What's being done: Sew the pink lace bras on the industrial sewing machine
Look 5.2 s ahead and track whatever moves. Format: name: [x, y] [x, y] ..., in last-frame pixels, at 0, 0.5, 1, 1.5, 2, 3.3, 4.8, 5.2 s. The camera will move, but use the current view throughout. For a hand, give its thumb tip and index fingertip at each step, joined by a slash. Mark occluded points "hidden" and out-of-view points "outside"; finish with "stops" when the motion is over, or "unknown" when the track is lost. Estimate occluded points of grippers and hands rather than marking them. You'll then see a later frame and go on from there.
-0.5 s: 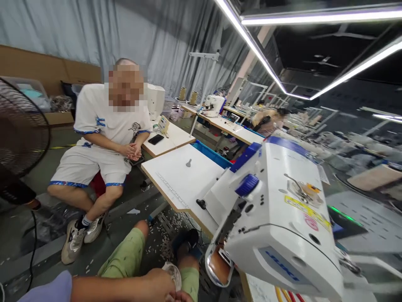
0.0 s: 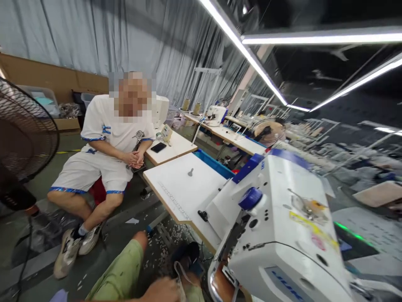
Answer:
pink lace bra: [175, 291] [177, 288] [180, 285] [193, 274] [197, 280] [200, 285] [208, 296] [210, 295]

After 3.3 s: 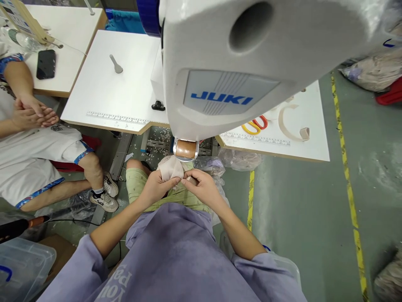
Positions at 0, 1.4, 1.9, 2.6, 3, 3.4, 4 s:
pink lace bra: [171, 169] [178, 170] [179, 169] [160, 152] [165, 146] [165, 147] [166, 150]
left hand: [179, 178]/[177, 180] [185, 182]/[180, 183] [188, 176]/[185, 173] [164, 187]/[166, 149] [174, 172]/[182, 160] [177, 170]/[186, 156] [180, 171]/[186, 152]
right hand: [184, 180]/[183, 180] [186, 183]/[187, 184] [187, 177]/[186, 178] [195, 155]/[201, 160] [197, 151]/[206, 155] [195, 150]/[190, 147] [196, 149]/[191, 147]

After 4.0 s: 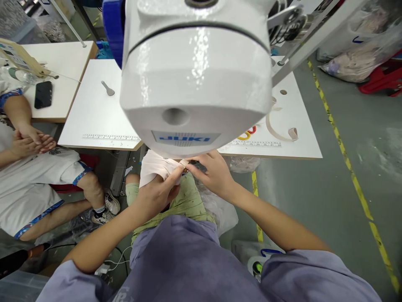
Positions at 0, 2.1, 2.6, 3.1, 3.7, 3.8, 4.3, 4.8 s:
pink lace bra: [160, 168] [158, 170] [158, 169] [161, 168] [193, 192] [190, 195] [169, 200] [166, 190]
left hand: [176, 186]/[180, 167] [178, 181]/[176, 169] [179, 180]/[177, 165] [182, 182]/[166, 158] [191, 222]/[191, 196] [181, 214]/[186, 202] [180, 195]/[180, 209] [173, 192]/[176, 199]

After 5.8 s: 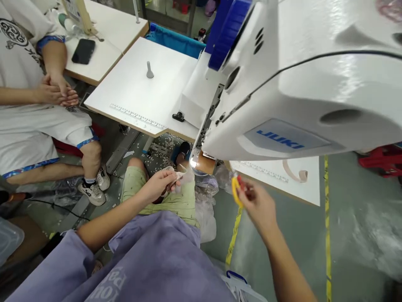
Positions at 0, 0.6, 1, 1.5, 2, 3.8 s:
pink lace bra: [177, 177] [173, 176] [176, 176] [173, 175] [173, 174] [184, 165]
red and yellow scissors: [237, 186] [195, 201] [202, 205] [193, 199] [203, 198] hidden
left hand: [180, 174]/[178, 183] [179, 177]/[177, 186] [178, 176]/[173, 185] [180, 177]/[174, 185] [176, 174]/[170, 184] [199, 198]/[206, 168]
right hand: [237, 188]/[239, 181] [196, 206]/[195, 195] [203, 213]/[202, 199] [192, 204]/[191, 192] [203, 203]/[201, 193] [214, 159]/[215, 158]

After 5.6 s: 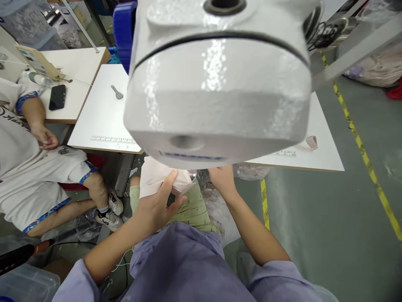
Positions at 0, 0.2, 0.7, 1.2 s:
pink lace bra: [163, 178] [163, 178] [169, 179] [174, 178]
left hand: [180, 196]/[175, 171] [182, 196]/[175, 171] [186, 197]/[181, 170] [188, 201]/[176, 171]
right hand: [204, 153]/[202, 149] [207, 155]/[205, 152] [205, 160]/[200, 158] [195, 176]/[197, 167]

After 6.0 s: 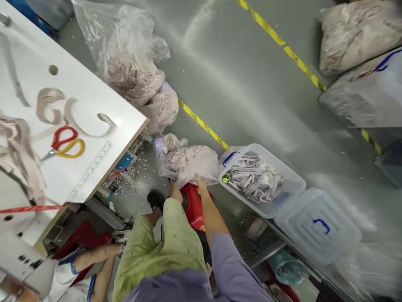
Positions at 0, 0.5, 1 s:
clear plastic bag of pink bras: hidden [194, 169] [250, 224]

